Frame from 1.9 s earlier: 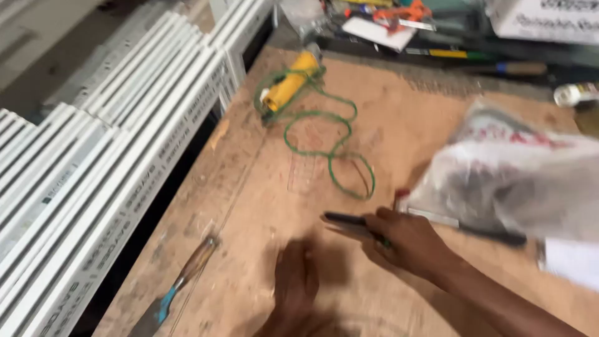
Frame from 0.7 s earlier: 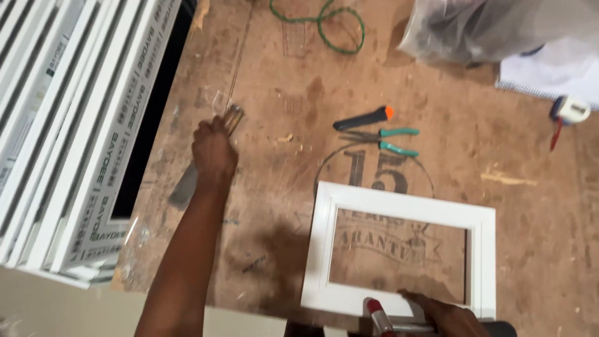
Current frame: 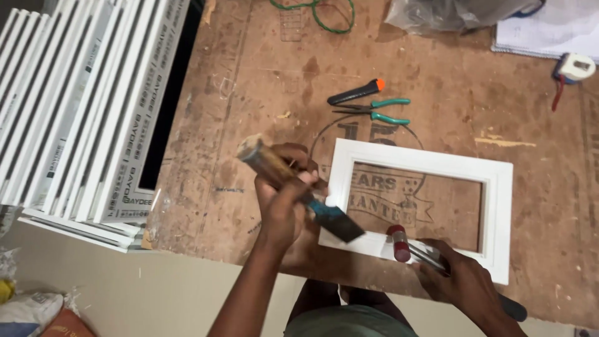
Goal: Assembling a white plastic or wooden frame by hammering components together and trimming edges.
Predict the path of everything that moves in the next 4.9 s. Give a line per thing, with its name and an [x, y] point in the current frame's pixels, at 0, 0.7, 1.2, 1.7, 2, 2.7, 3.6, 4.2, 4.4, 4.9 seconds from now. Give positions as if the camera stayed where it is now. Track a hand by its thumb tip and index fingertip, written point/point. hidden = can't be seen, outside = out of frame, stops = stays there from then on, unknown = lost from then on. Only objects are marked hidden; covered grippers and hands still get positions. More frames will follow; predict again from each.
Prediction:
wooden-handled chisel: [301, 192] [311, 174] [326, 178] [330, 181] [336, 183] [361, 192] [364, 210] [327, 184] [325, 182] [287, 221]
red-headed mallet: [442, 269] [465, 258] [453, 258] [448, 255] [443, 253] hidden [445, 237] [415, 203] [389, 211] [380, 210]
small white rectangular frame: [417, 208] [417, 208] [417, 208] [417, 208] [417, 208] [417, 208] [417, 208] [417, 208] [389, 191] [388, 188]
left hand: [310, 176]/[300, 155] [348, 167]/[321, 157] [353, 164]/[338, 175] [351, 168]/[337, 176] [359, 173]/[345, 178] [381, 188]/[363, 181] [381, 211]/[368, 194] [347, 173]/[332, 178] [343, 177]/[328, 174] [291, 199]/[294, 218]
right hand: [416, 270]/[426, 244] [447, 291]/[452, 271] [439, 292]/[445, 271] [433, 291]/[440, 268] [429, 290]/[436, 269] unknown

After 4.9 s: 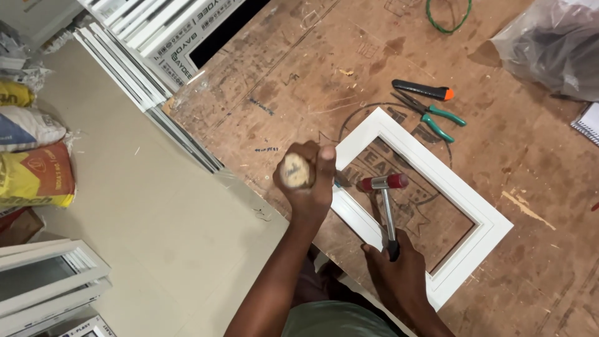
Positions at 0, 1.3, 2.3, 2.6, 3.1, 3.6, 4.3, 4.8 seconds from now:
wooden-handled chisel: [304, 174] [322, 214] [330, 204] [339, 173] [328, 156] [334, 148] [334, 149] [346, 157]
red-headed mallet: [388, 217] [387, 221] [398, 219] [495, 161] [420, 151] [499, 129] [453, 138] [413, 208]
left hand: [329, 147]/[320, 166] [339, 192]/[332, 201] [353, 173]/[344, 185] [364, 149]/[353, 165] [352, 140]/[346, 145] [359, 131]/[354, 137] [360, 133]/[350, 144] [373, 140]/[358, 150]
right hand: [365, 248]/[384, 240] [372, 255]/[388, 239] [391, 248]/[399, 230] [497, 222]/[498, 197] [462, 235]/[437, 179] [443, 211]/[427, 158] [460, 214]/[446, 160] [405, 228]/[405, 205]

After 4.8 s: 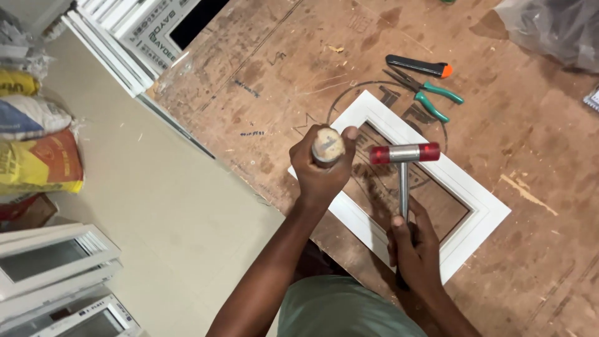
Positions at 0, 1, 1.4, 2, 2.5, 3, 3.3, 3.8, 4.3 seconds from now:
wooden-handled chisel: [327, 150] [309, 108] [314, 110] stops
red-headed mallet: [404, 198] [399, 231] [414, 262] stops
green-handled pliers: [421, 91] [421, 91] [439, 95] [376, 188] [350, 158] [337, 167] [337, 167] [327, 167] [345, 146]
left hand: [354, 130]/[339, 142] [360, 112]/[358, 94] [354, 108]/[355, 91] [367, 189]/[382, 181] [349, 180]/[359, 175] [341, 178]/[349, 168] [341, 180]/[347, 172] [336, 171]/[345, 168] [344, 159]/[348, 147]
right hand: [395, 220]/[396, 196] [415, 221]/[420, 220] [445, 123]/[460, 98] [395, 197]/[399, 189] [380, 167]/[382, 163] [371, 176]/[361, 155] [366, 175]/[360, 154] [356, 164]/[345, 180] [390, 91]/[368, 122]

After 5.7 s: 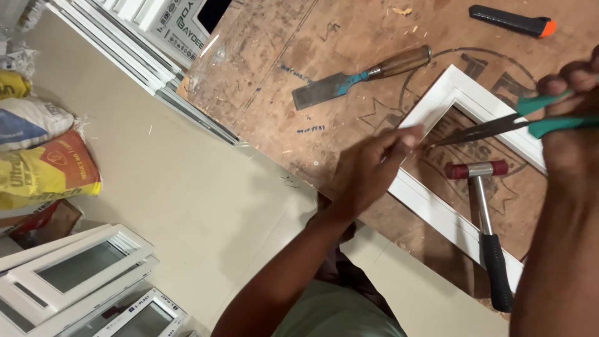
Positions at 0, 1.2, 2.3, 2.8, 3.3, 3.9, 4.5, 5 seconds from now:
green-handled pliers: [520, 120] [448, 165] [427, 166] [389, 115] [408, 104] [494, 138] [489, 191] [466, 201]
left hand: [409, 144]/[416, 131] [364, 147]/[368, 127] [386, 142]/[388, 129] [379, 141]/[381, 128] [377, 137]/[380, 123] [409, 166]/[418, 156] [387, 168]/[395, 137] [403, 208]/[416, 151]
right hand: outside/[573, 102] [533, 136]/[482, 134] [470, 153]/[425, 152] [383, 26]/[379, 71] [392, 20]/[385, 57] [588, 88]/[565, 86] outside/[567, 170] [581, 211]/[527, 191]

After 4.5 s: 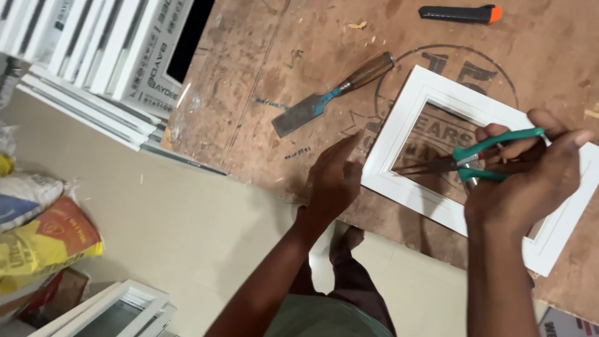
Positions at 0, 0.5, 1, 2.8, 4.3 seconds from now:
wooden-handled chisel: [333, 94] [333, 94] [333, 94] [333, 94] [533, 168]
red-headed mallet: [473, 185] [473, 185] [473, 185] [473, 185] [539, 215]
green-handled pliers: [462, 164] [434, 167] [401, 161] hidden [585, 213]
small white rectangular frame: [481, 168] [481, 168] [481, 168] [487, 161] [473, 145]
left hand: [358, 165]/[358, 132] [383, 200]/[382, 141] [382, 199]/[382, 143] [376, 185]/[372, 179] [560, 188]/[566, 151]
right hand: [582, 145]/[524, 132] [542, 172]/[491, 161] [470, 171]/[448, 165] outside/[588, 213] [512, 239]/[528, 234]

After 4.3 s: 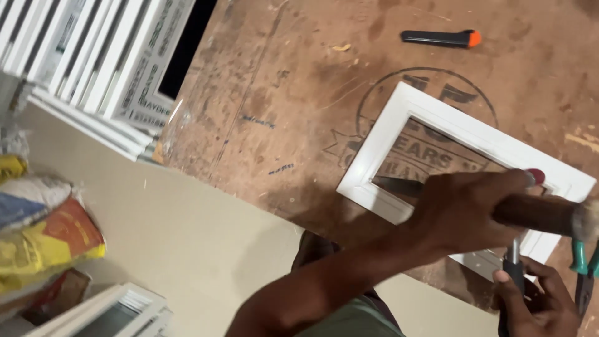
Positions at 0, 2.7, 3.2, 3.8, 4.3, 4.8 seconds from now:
wooden-handled chisel: [496, 206] [450, 173] [441, 174] [446, 238] [391, 124] [468, 172]
red-headed mallet: [514, 251] hidden hidden [483, 179] [460, 191] [455, 229]
left hand: [527, 226]/[531, 189] [488, 162]/[469, 154] [463, 177]/[448, 160] [469, 230]/[452, 212] [409, 128]/[416, 125] [497, 205]/[513, 177]

